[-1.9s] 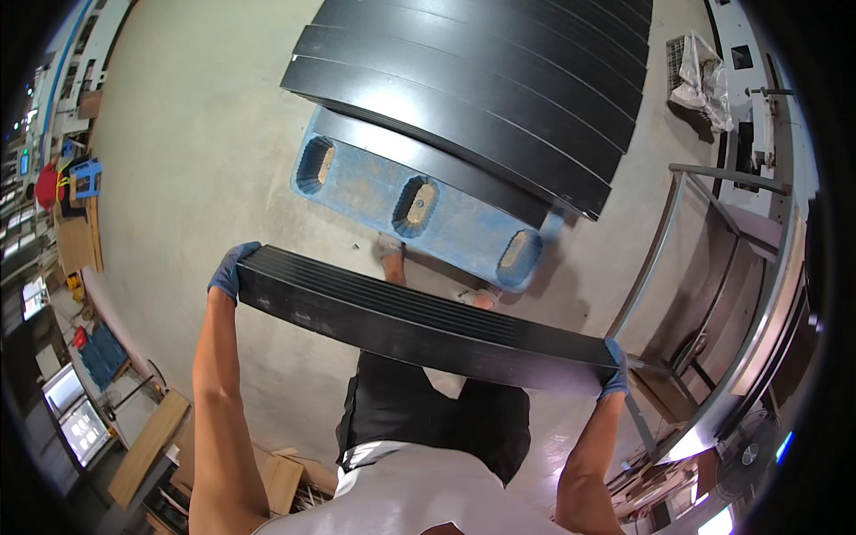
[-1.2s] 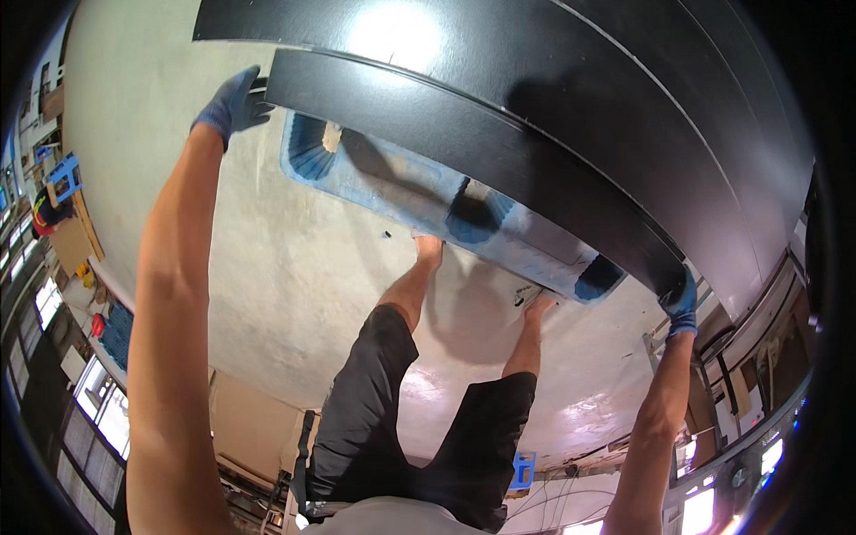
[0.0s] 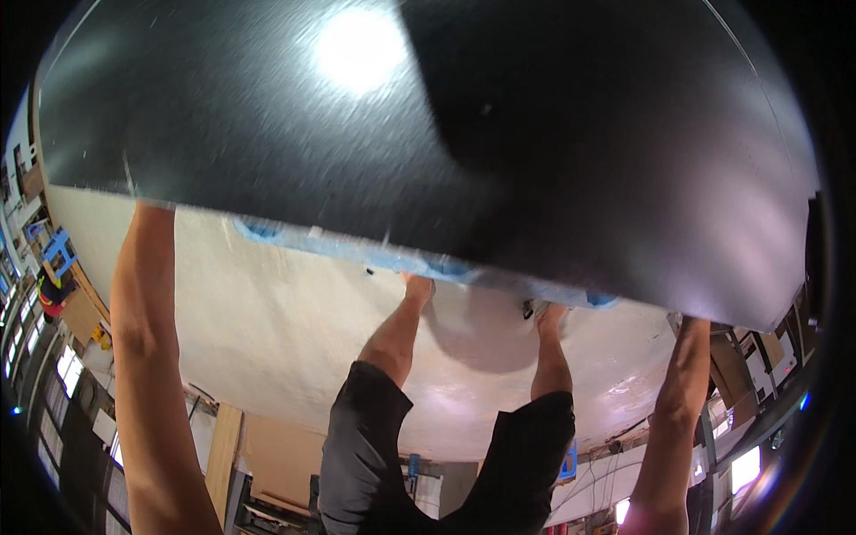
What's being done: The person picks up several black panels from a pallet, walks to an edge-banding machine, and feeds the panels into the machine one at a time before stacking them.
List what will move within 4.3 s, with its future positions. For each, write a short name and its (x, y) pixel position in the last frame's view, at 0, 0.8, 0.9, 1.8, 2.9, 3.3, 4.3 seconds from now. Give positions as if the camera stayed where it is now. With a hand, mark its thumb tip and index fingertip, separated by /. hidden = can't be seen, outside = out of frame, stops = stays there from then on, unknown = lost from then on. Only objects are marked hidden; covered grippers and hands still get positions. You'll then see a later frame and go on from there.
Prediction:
left hand: (184, 124)/(186, 108) (192, 135)/(202, 123) (175, 133)/(186, 120) (270, 212)/(277, 206) (478, 410)/(473, 381) (418, 386)/(414, 367) (686, 355)/(673, 340)
right hand: (710, 353)/(702, 337) (717, 347)/(712, 331) (710, 328)/(704, 312) (582, 274)/(582, 269) (615, 386)/(610, 383) (590, 433)/(577, 433) (719, 423)/(720, 416)

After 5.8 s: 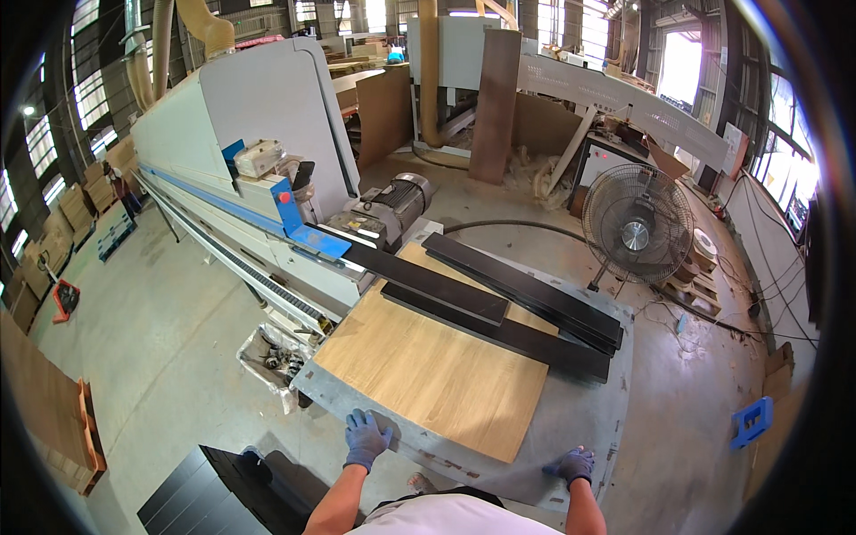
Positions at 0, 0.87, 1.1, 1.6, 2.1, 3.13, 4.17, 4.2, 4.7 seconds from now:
right hand: (544, 468)/(584, 447) (547, 478)/(583, 453) (543, 477)/(578, 456) (539, 478)/(573, 458) (541, 479)/(573, 461) (549, 455)/(562, 457) (531, 434)/(545, 426) (525, 432)/(539, 423) (499, 430)/(518, 412)

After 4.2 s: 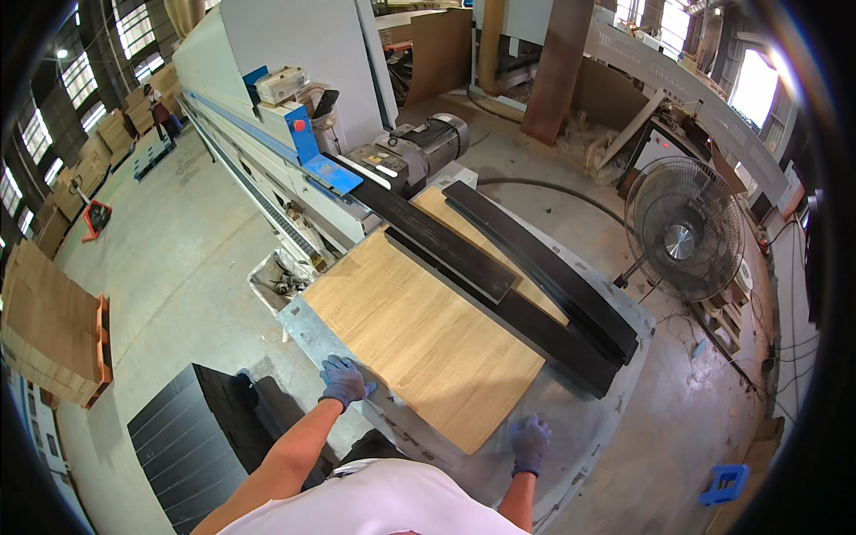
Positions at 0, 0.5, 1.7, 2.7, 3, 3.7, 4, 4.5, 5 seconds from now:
right hand: (504, 422)/(522, 417) (477, 412)/(503, 398) stops

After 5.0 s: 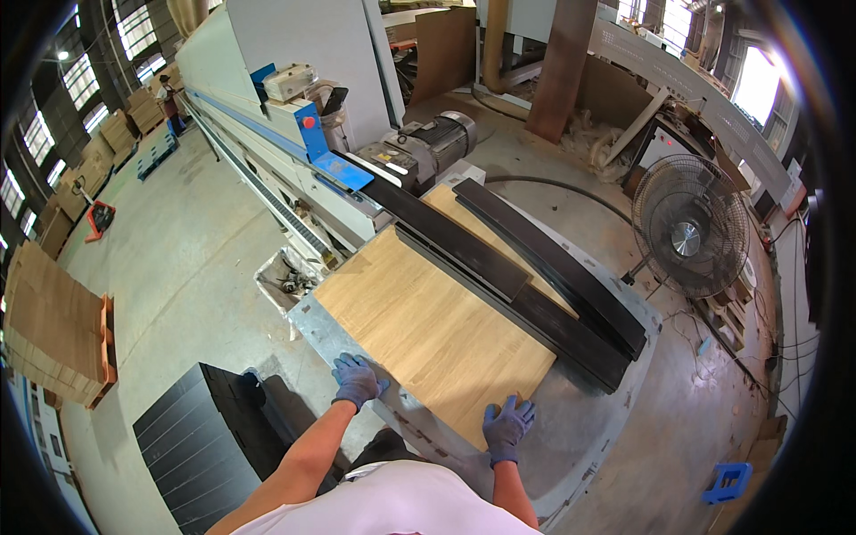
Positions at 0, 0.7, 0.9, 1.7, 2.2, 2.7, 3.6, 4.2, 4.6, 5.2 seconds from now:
single long black panel: hidden hidden hidden (389, 196) (389, 196) (412, 212) (457, 244) (487, 256) stops
right hand: (491, 408)/(515, 394) (489, 408)/(514, 394) (492, 408)/(516, 396) (492, 409)/(516, 395) (494, 367)/(507, 356) (451, 269)/(465, 237) (569, 359)/(579, 323) (585, 373)/(597, 331) (578, 365)/(587, 321) (577, 364)/(585, 319)

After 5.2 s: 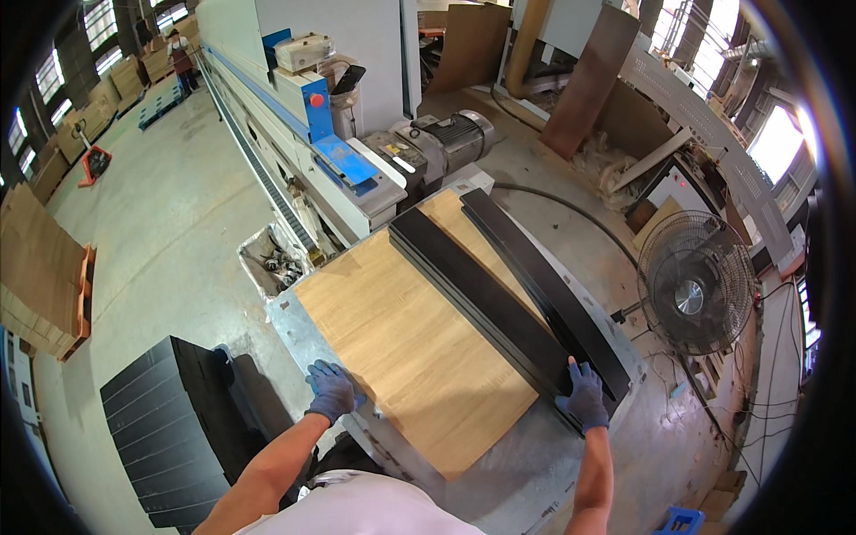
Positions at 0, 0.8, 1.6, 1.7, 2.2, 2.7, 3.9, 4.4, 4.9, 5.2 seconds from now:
left hand: (361, 397)/(332, 366) (365, 395)/(338, 364) (330, 356)/(311, 341) (336, 356)/(315, 338) (329, 359)/(305, 340) stops
right hand: (556, 401)/(573, 358) (552, 396)/(574, 356) (472, 427)/(483, 419) (474, 427)/(486, 419) (470, 429)/(483, 419) stops

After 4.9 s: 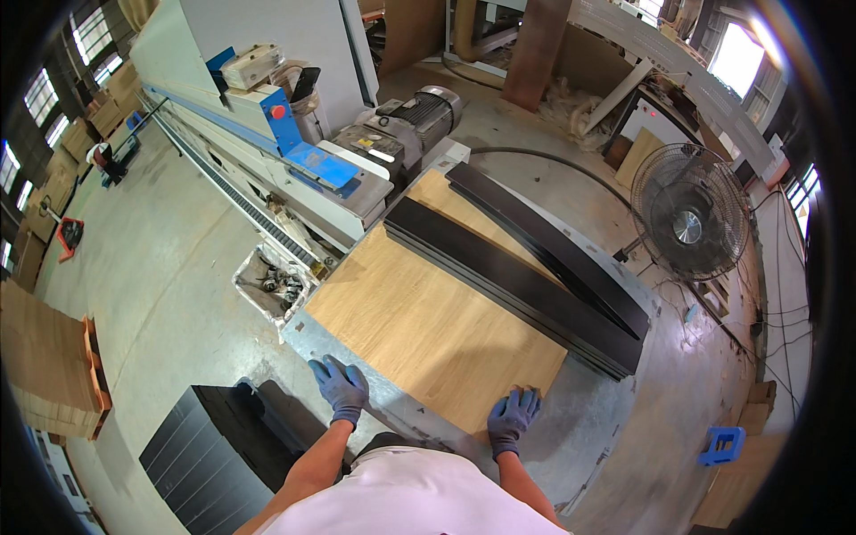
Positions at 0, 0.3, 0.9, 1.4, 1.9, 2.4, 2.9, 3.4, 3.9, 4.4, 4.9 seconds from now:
thin stack of long black panels: (555, 242) (555, 242) (555, 242) (551, 257) (549, 258) (544, 251) (575, 245) (566, 243) (409, 363) (374, 385) (375, 368)
left hand: (351, 368)/(324, 356) (351, 368)/(323, 355) (338, 367)/(313, 354) (324, 370)/(301, 360) (319, 372)/(297, 362) (320, 372)/(307, 366) (583, 253)/(583, 265) (581, 252)/(579, 256) (457, 385)/(448, 374) (404, 411)/(402, 405) (399, 392)/(397, 410)
right hand: (506, 401)/(514, 390) (506, 402)/(514, 389) (562, 353)/(577, 336) (574, 303)/(587, 263) (577, 307)/(580, 267) (578, 306)/(580, 265) (610, 299)/(608, 251) (611, 322)/(619, 269) (492, 432)/(500, 392) (434, 457)/(442, 421) (431, 436)/(441, 402)

